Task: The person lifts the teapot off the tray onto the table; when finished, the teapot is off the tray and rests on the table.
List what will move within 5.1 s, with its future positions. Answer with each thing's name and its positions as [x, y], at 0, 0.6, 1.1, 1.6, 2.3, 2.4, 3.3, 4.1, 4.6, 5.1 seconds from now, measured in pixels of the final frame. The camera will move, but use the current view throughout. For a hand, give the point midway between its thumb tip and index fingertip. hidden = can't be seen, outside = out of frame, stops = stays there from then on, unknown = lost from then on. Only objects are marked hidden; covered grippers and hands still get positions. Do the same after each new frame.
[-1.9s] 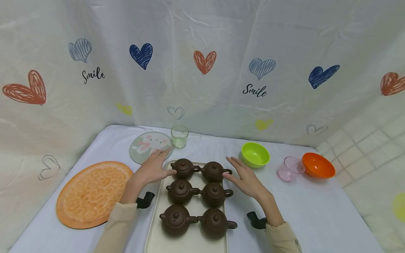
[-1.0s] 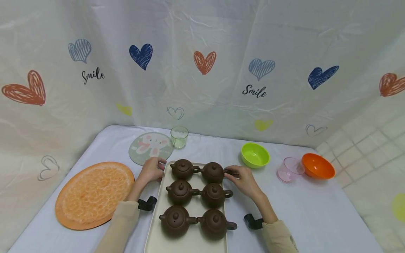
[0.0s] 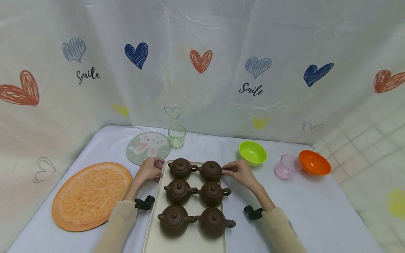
squat brown clay teapot: [211, 171] [227, 170] [263, 178] [272, 183] stops
small brown clay teapot: [180, 168] [180, 168] [180, 168] [180, 168] [180, 168] [180, 168] [180, 168] [183, 169] [210, 161] [233, 171]
right hand: [228, 172] [245, 171] [283, 179] [294, 184] [292, 180] [290, 176] [200, 165] [199, 168] [227, 163] [250, 172]

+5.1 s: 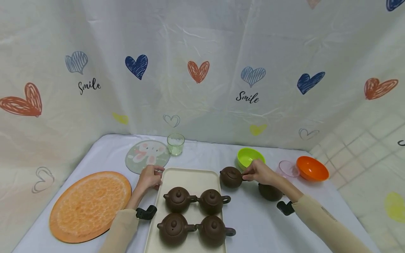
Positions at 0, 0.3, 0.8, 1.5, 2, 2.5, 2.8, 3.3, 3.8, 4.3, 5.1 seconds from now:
round brown clay teapot: [211, 201] [211, 201] [211, 201] [211, 201] [211, 201] [211, 202] [211, 202] [211, 201] [211, 202] [228, 200] [276, 214]
right hand: [248, 178] [250, 181] [251, 182] [249, 176] [232, 192] [229, 200] [228, 202] [227, 202] [227, 202] [247, 199] [296, 215]

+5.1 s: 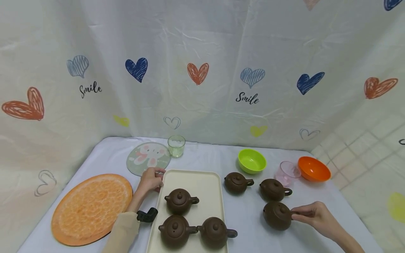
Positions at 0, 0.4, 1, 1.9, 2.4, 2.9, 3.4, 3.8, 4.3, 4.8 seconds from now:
round brown clay teapot: [179, 201] [179, 201] [179, 201] [179, 201] [179, 201] [179, 202] [182, 201] [204, 197] [234, 205] [238, 208]
right hand: [298, 216] [303, 216] [302, 216] [255, 192] [205, 192] [196, 202] [200, 201] [223, 197] [253, 204] [256, 207]

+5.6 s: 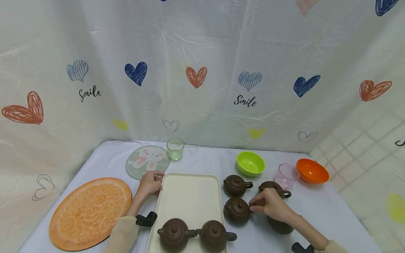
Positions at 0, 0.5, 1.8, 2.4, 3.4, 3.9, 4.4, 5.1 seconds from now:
brown teapot with dark handle: [213, 235] [213, 235] [213, 236] [214, 236] [281, 246] [291, 246] stops
right hand: [255, 207] [245, 207] [233, 238] [233, 235] [306, 249] [315, 252] [314, 247] [230, 221]

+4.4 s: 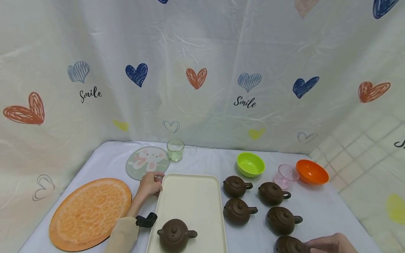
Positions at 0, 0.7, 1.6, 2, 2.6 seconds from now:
large brown clay teapot: [173, 235] [173, 235] [174, 235] [174, 236] [218, 238]
right hand: [314, 248] [230, 222] [191, 236] [192, 237] [237, 238]

